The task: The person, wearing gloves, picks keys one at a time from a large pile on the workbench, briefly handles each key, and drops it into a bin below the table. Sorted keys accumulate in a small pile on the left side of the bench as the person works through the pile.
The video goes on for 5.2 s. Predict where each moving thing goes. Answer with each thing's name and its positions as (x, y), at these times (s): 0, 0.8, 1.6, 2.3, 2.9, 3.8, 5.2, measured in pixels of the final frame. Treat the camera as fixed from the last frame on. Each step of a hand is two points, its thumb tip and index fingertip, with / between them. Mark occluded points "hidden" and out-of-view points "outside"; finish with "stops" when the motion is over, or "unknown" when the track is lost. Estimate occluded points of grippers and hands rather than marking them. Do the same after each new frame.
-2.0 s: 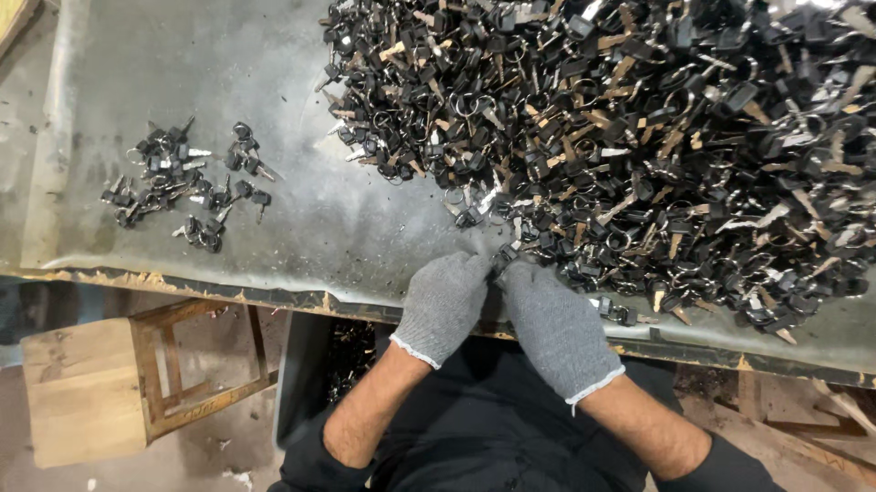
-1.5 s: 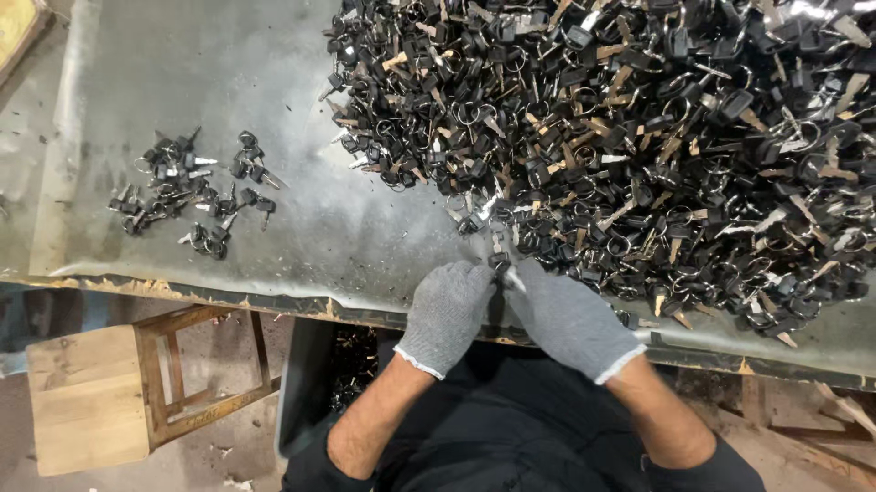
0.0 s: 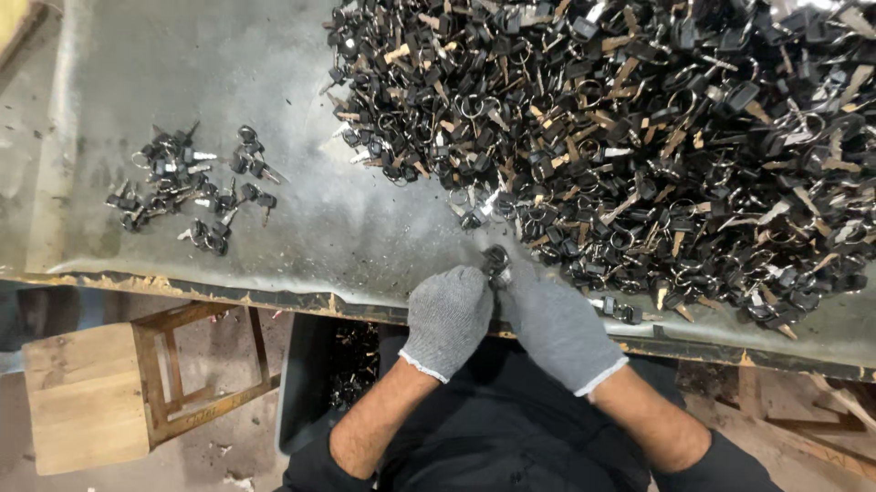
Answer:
black-headed keys on a ring: (494, 260) (499, 259) (501, 256) (502, 271) (337, 227) (251, 198) (251, 198)
black-headed keys on a ring: (468, 217) (468, 217) (468, 217) (468, 217) (468, 217) (496, 253) (502, 255)
left hand: (487, 288)/(476, 291) (489, 281)/(484, 267) (480, 284)/(492, 255) (485, 296)/(478, 298) (432, 252)/(423, 231) (482, 283)/(483, 264) (484, 286)/(483, 277)
right hand: (506, 290)/(513, 243) (505, 301)/(518, 261) (519, 300)/(527, 276) (522, 297)/(531, 290) (513, 298)/(517, 238) (505, 299)/(513, 230) (517, 293)/(529, 265)

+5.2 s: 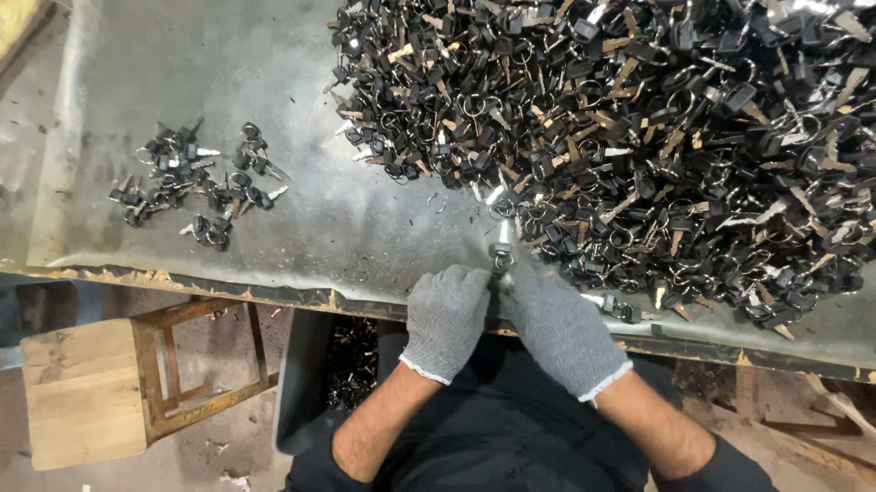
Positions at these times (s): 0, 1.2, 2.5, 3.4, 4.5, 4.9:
left hand: (484, 285)/(483, 276) (498, 266)/(497, 248) (487, 275)/(484, 269) (492, 278)/(491, 272) (492, 278)/(487, 272) (492, 281)/(491, 265)
right hand: (517, 292)/(529, 265) (515, 297)/(530, 283) (518, 290)/(522, 278) (527, 293)/(532, 281) (527, 285)/(534, 272) (515, 287)/(527, 274)

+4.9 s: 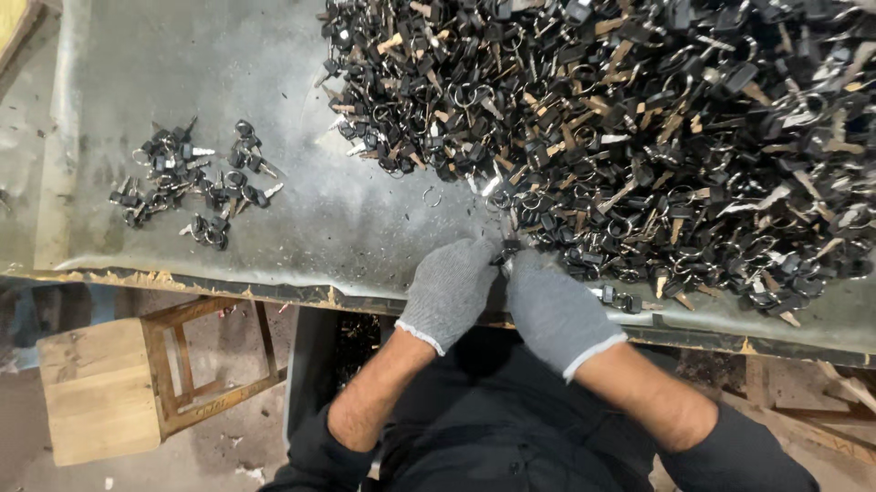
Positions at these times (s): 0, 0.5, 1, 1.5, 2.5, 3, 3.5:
black-headed keys on a ring: (509, 247) (495, 247) (499, 239) (500, 265) (496, 257) (498, 259) (246, 177)
small metal blade tool: (508, 267) (513, 262) hidden hidden (514, 276) (511, 270) (502, 242)
left hand: (491, 272)/(491, 256) (485, 277)/(484, 267) (478, 278)/(496, 253) (487, 276)/(476, 276) (476, 284)/(479, 272) (488, 284)/(480, 288) (420, 261)/(405, 246)
right hand: (515, 278)/(527, 264) (511, 280)/(522, 249) (515, 285)/(522, 245) (526, 301)/(526, 267) (522, 292)/(522, 240) (512, 281)/(522, 251) (501, 284)/(523, 231)

